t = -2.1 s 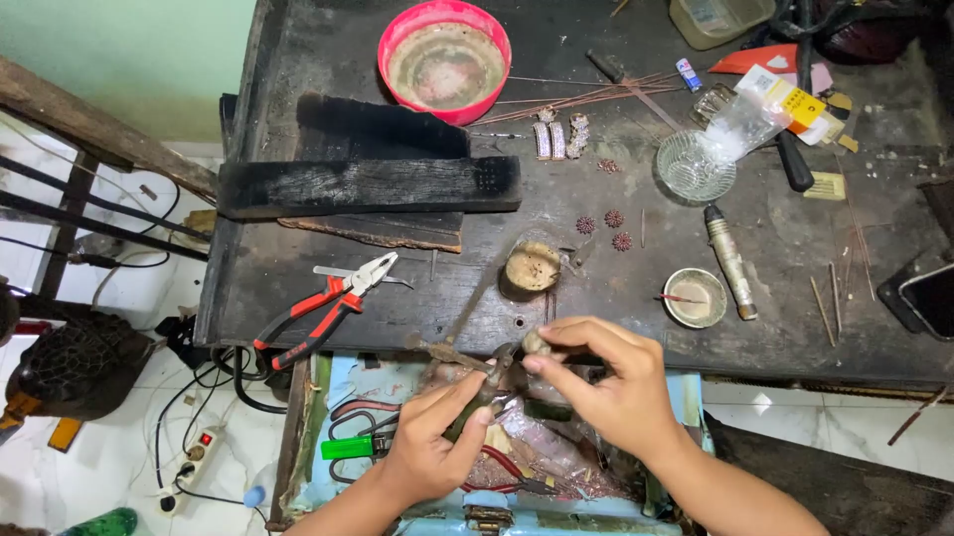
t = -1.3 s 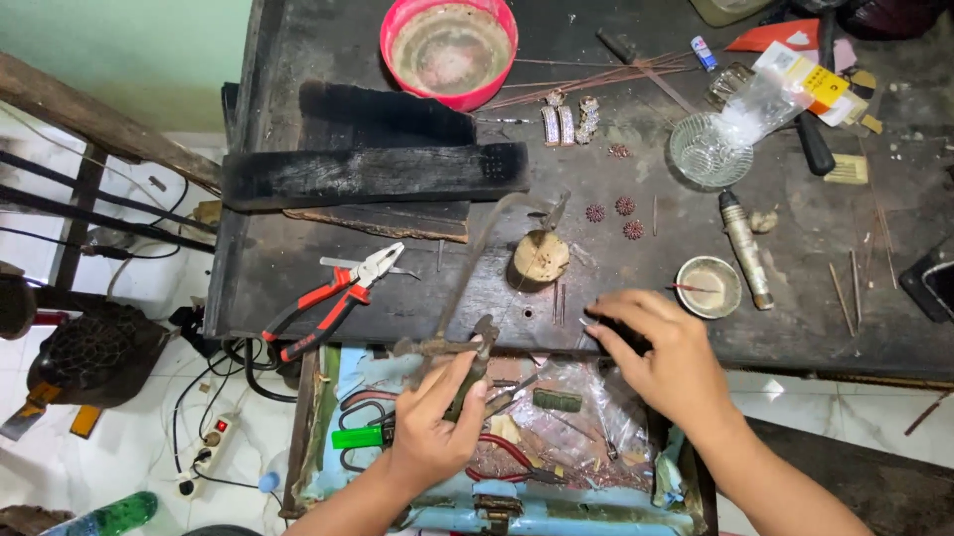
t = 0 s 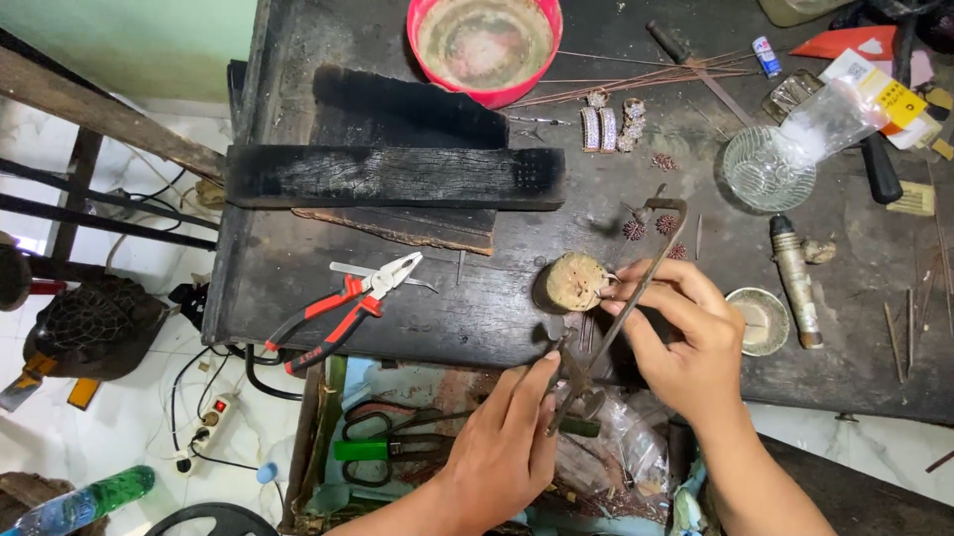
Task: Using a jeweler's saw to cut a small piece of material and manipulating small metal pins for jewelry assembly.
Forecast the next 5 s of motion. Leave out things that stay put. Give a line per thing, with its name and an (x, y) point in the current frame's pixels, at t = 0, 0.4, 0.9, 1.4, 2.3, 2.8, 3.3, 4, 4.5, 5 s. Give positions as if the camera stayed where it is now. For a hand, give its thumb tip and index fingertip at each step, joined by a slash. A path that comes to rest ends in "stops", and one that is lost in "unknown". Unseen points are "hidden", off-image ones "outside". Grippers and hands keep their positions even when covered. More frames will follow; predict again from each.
jeweler's saw: (604, 335) (604, 333) (608, 334) (606, 331) (600, 340) (592, 387) (601, 341) (579, 352) (588, 328) (572, 361)
left hand: (555, 419)/(558, 361) (556, 414)/(558, 355) (559, 416)/(560, 359) (561, 416)/(558, 355) (554, 430)/(553, 364) (538, 474)/(539, 410) (559, 423)/(557, 366) (549, 443)/(545, 384) (557, 413)/(556, 354) (533, 458)/(537, 400)

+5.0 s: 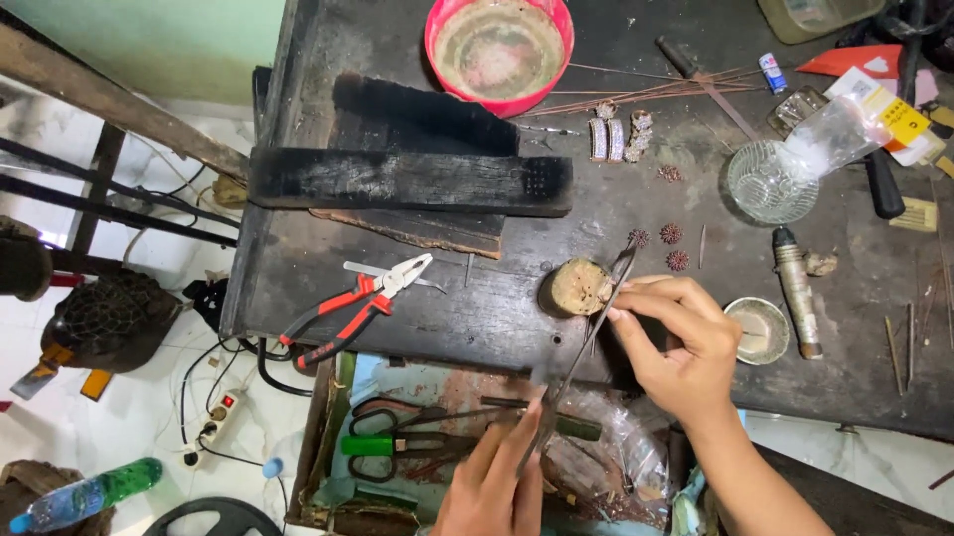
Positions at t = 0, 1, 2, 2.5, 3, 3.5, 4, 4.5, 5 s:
jeweler's saw: (575, 365) (573, 367) (565, 356) (580, 337) (574, 352) (571, 350) (576, 342) (565, 362) (585, 333)
left hand: (535, 458)/(541, 402) (533, 461)/(537, 403) (545, 444)/(545, 387) (555, 423)/(556, 368) (548, 439)/(543, 381) (549, 434)/(546, 381) (549, 425)/(547, 377) (543, 446)/(539, 388) (556, 416)/(554, 367)

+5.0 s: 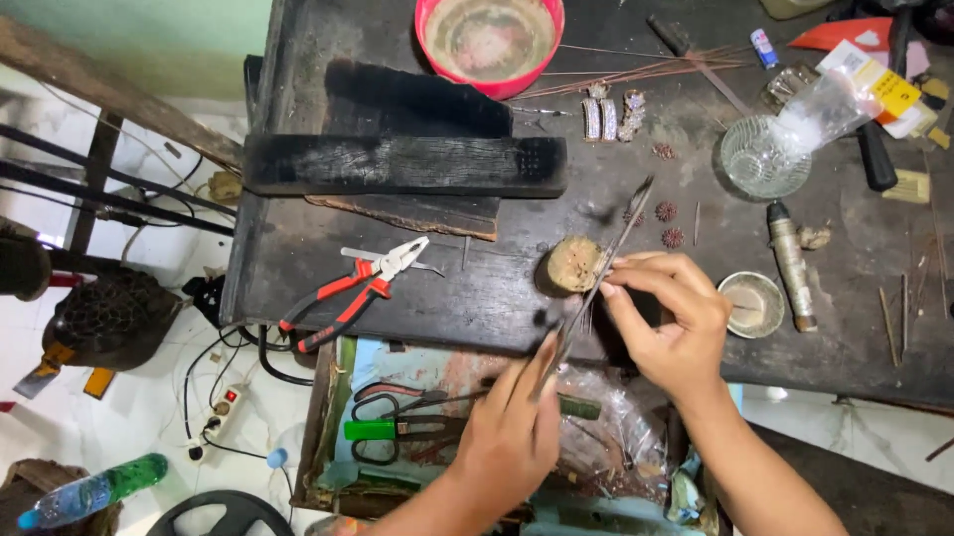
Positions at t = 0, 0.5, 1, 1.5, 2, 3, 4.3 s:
jeweler's saw: (580, 310) (557, 351) (585, 304) (557, 355) (580, 306) (576, 313) (571, 317)
left hand: (553, 392)/(550, 344) (536, 432)/(536, 386) (550, 390)/(552, 337) (532, 439)/(531, 384) (546, 387)/(549, 341) (543, 389)/(549, 347) (542, 394)/(542, 346)

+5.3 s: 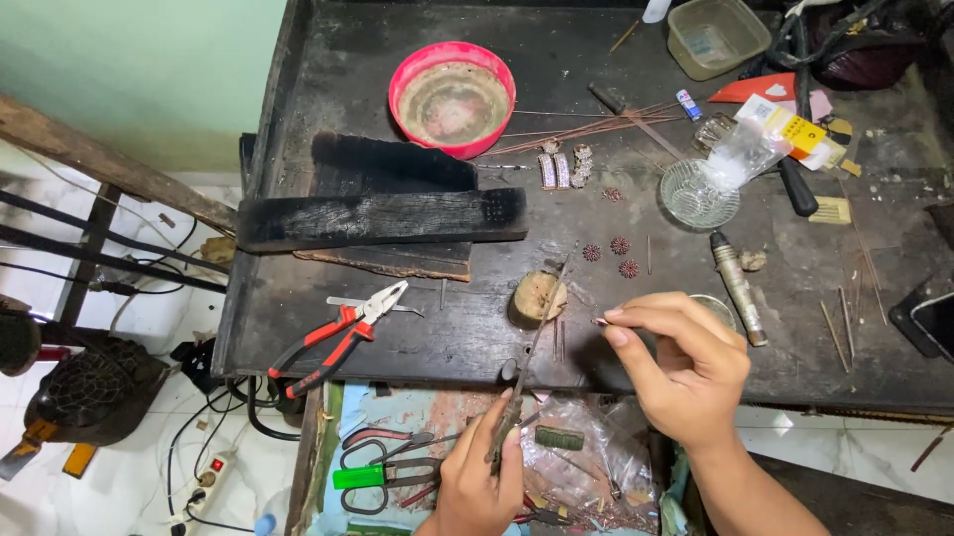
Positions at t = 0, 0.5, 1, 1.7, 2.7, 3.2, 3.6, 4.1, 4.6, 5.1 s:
jeweler's saw: (526, 360) (527, 361) (536, 356) (557, 369) (570, 350) (568, 349) (570, 348) (569, 349) (568, 345) (570, 335)
small metal ring: (601, 320) (604, 308) (568, 293) stops
left hand: (513, 434)/(510, 394) (514, 434)/(507, 393) (511, 436)/(510, 395) (526, 454)/(523, 402) (531, 430)/(533, 379) (529, 430)/(531, 377) (530, 429)/(530, 375) (532, 426)/(531, 374) (532, 423)/(533, 372) (535, 415)/(534, 363)
right hand: (613, 323)/(612, 323) (610, 316)/(609, 305) (569, 307)/(578, 306) (571, 307)/(572, 302) (579, 304)/(575, 307) stops

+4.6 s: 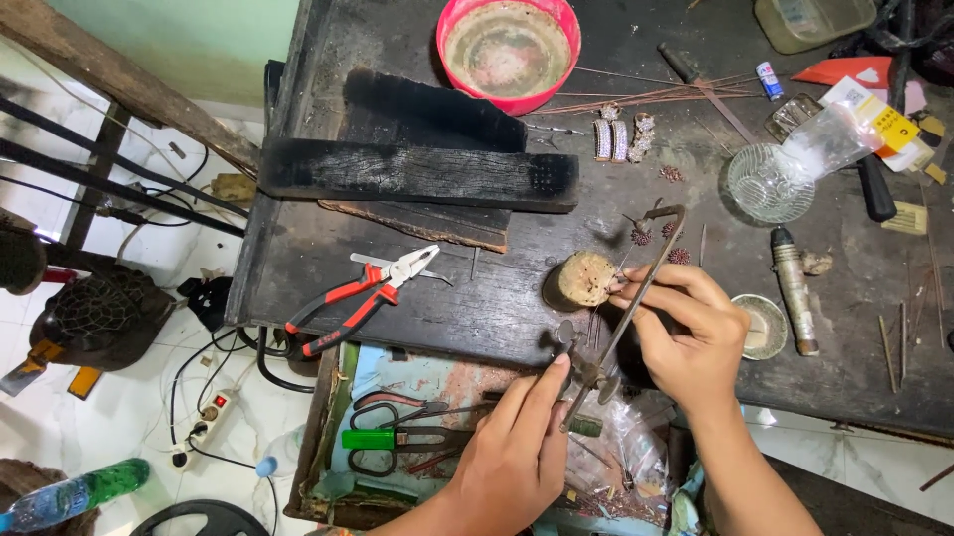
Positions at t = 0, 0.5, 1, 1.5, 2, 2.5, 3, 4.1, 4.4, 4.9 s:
jeweler's saw: (608, 337) (612, 326) (603, 348) (608, 332) (589, 356) (574, 361) (569, 331) (588, 323) stops
left hand: (559, 414)/(566, 360) (563, 406)/(569, 351) (555, 428)/(559, 372) (553, 409)/(561, 359) (548, 434)/(551, 379) (541, 439)/(542, 388) (532, 413)/(540, 366) (555, 409)/(561, 362) (556, 409)/(564, 357) (550, 420)/(559, 361)
right hand: (634, 291)/(620, 295) (628, 290)/(619, 294) stops

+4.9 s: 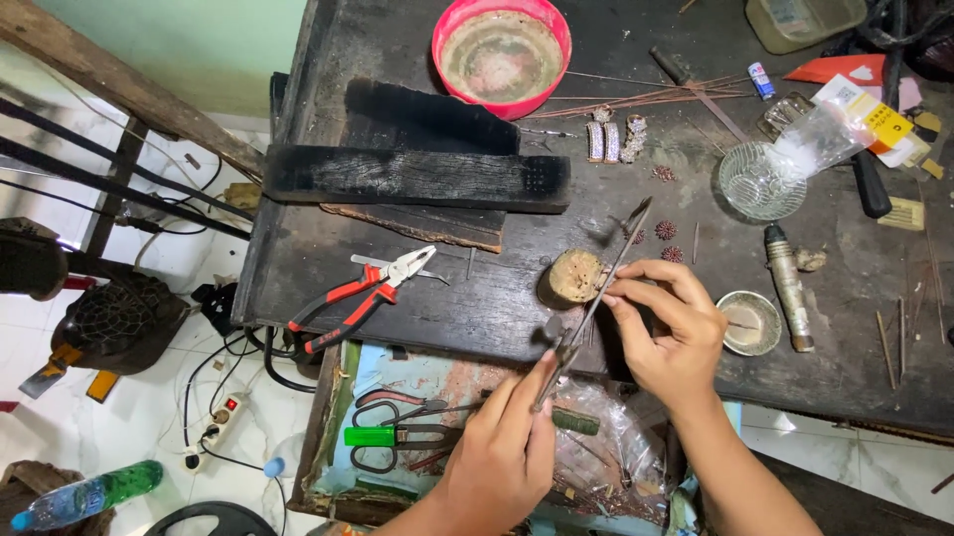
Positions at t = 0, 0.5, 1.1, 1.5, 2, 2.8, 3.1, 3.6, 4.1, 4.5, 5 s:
jeweler's saw: (583, 320) (575, 343) (581, 322) (569, 349) (581, 324) (584, 319) (566, 340) (580, 323) (586, 318) (588, 320) (565, 351)
left hand: (541, 412)/(550, 354) (536, 437)/(548, 378) (540, 410)/(547, 362) (535, 440)/(540, 378) (544, 411)/(551, 356) (542, 399)/(551, 352) (536, 431)/(540, 373) (541, 415)/(551, 359) (540, 406)/(552, 350) (539, 407)/(546, 373) (532, 440)/(538, 382)

